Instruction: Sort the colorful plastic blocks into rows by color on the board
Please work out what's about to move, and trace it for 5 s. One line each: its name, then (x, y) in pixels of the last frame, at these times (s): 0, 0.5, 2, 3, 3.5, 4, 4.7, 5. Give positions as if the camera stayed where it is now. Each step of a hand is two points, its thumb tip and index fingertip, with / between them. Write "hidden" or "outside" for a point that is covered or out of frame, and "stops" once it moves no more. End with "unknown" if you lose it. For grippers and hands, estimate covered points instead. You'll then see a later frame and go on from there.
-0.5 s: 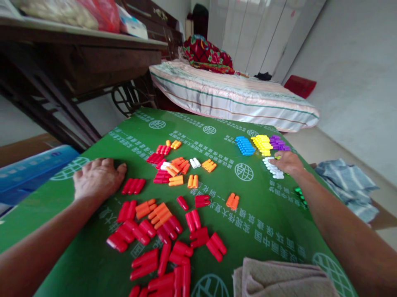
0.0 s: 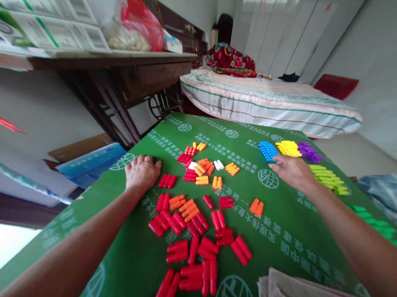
white plastic block: (219, 165) (217, 163) (267, 189) (304, 174) (304, 174) hidden hidden hidden
right hand: (271, 165)/(271, 161) (215, 168)/(220, 166) (273, 197)/(270, 193) (310, 179)/(303, 173) (310, 178)/(303, 172) unknown

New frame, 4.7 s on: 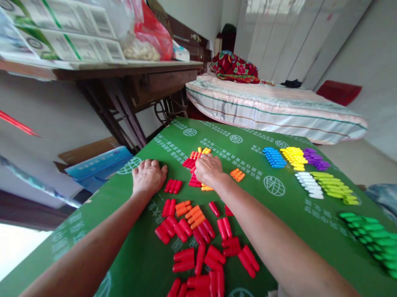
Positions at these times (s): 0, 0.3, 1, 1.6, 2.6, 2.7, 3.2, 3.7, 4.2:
white plastic block: (196, 171) (196, 173) (259, 187) (263, 183) (308, 173) hidden hidden hidden hidden
left hand: (166, 166)/(159, 165) (166, 167)/(159, 165) (167, 165)/(159, 165) (167, 162)/(158, 163) (168, 163)/(158, 163) (168, 163)/(158, 163) (167, 163)/(158, 163) (167, 168)/(159, 164) (165, 176)/(160, 168)
right hand: (194, 172)/(195, 170) (196, 174)/(197, 171) (258, 183)/(269, 196) (265, 189)/(266, 186) (305, 173)/(318, 181) (310, 171)/(322, 178) (291, 211)/(290, 207) (272, 233)/(274, 224) (273, 232)/(273, 225)

